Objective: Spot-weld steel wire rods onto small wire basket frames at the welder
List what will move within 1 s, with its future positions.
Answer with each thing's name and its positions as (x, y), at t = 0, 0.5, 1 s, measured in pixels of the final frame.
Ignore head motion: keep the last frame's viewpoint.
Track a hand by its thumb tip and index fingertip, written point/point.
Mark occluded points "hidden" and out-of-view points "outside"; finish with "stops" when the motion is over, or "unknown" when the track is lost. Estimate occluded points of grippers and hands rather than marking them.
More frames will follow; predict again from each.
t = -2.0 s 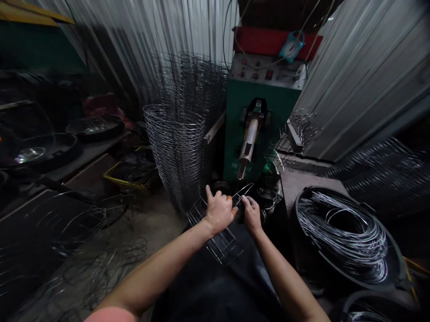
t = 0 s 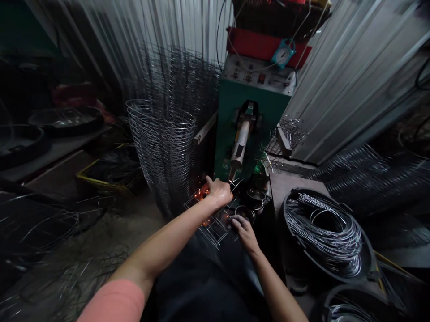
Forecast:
right hand: (232, 222)/(229, 223) (228, 214)/(226, 217) (228, 212)/(225, 215)

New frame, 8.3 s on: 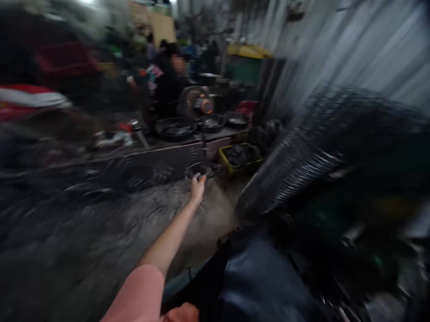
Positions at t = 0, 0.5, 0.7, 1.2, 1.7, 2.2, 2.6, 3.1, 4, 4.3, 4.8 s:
small wire basket frame: hidden (317, 150) (347, 118) (314, 277) (337, 293) (327, 297) (335, 301) (324, 284) (315, 257) (317, 252) (321, 254)
curved steel wire rod: hidden hidden hidden hidden hidden hidden hidden hidden outside outside (380, 308)

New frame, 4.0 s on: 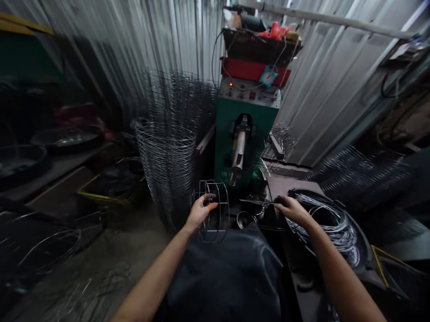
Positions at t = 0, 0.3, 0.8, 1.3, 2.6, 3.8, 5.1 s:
small wire basket frame: (212, 210) (214, 205) (218, 203) (220, 200) (219, 200) (222, 194) (222, 195)
curved steel wire rod: (267, 199) (257, 201) (250, 200) (249, 193) (248, 191) (254, 188) (250, 190)
left hand: (218, 203)/(216, 197) (217, 197)/(215, 192) (219, 195)/(217, 191) (222, 191)/(219, 188) (222, 189)/(219, 187) stops
right hand: (274, 204)/(274, 205) (265, 202)/(264, 203) (256, 201)/(256, 201) (255, 194)/(256, 194) (254, 193)/(250, 192) (265, 207)/(264, 200) (262, 190)/(262, 193)

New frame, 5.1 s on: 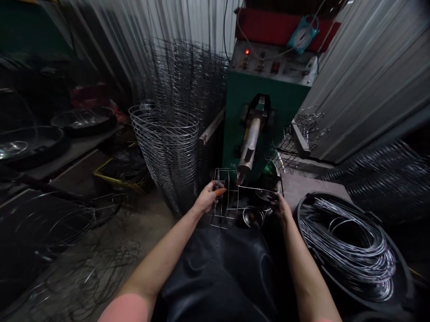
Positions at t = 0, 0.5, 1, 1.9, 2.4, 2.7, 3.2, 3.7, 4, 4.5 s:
curved steel wire rod: (261, 190) (261, 189) (261, 189) (251, 188) (252, 185) (251, 184) (252, 182) (251, 182) (253, 183) (248, 185)
left hand: (227, 189)/(222, 187) (228, 187)/(221, 186) (227, 187)/(221, 185) (226, 187)/(220, 187) (228, 184)/(222, 183) (227, 183)/(222, 182) (228, 179)/(222, 178) (228, 179)/(223, 178) stops

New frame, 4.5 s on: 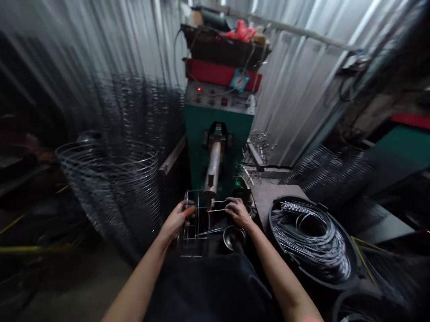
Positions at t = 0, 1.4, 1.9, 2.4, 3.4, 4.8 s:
small wire basket frame: (194, 224) (201, 279) (188, 274) (188, 280) (185, 277) (199, 238)
curved steel wire rod: (219, 206) (249, 238) (230, 230) (226, 227) (229, 234) (223, 217)
left hand: (197, 205)/(194, 202) (177, 265)/(189, 257) (179, 276)/(179, 255) (182, 274)/(179, 260) (179, 283)/(173, 279) (198, 224)/(192, 225)
right hand: (226, 208)/(225, 209) outside (217, 309)/(215, 311) (210, 301)/(208, 305) (246, 233)/(248, 219) (229, 212)/(230, 214)

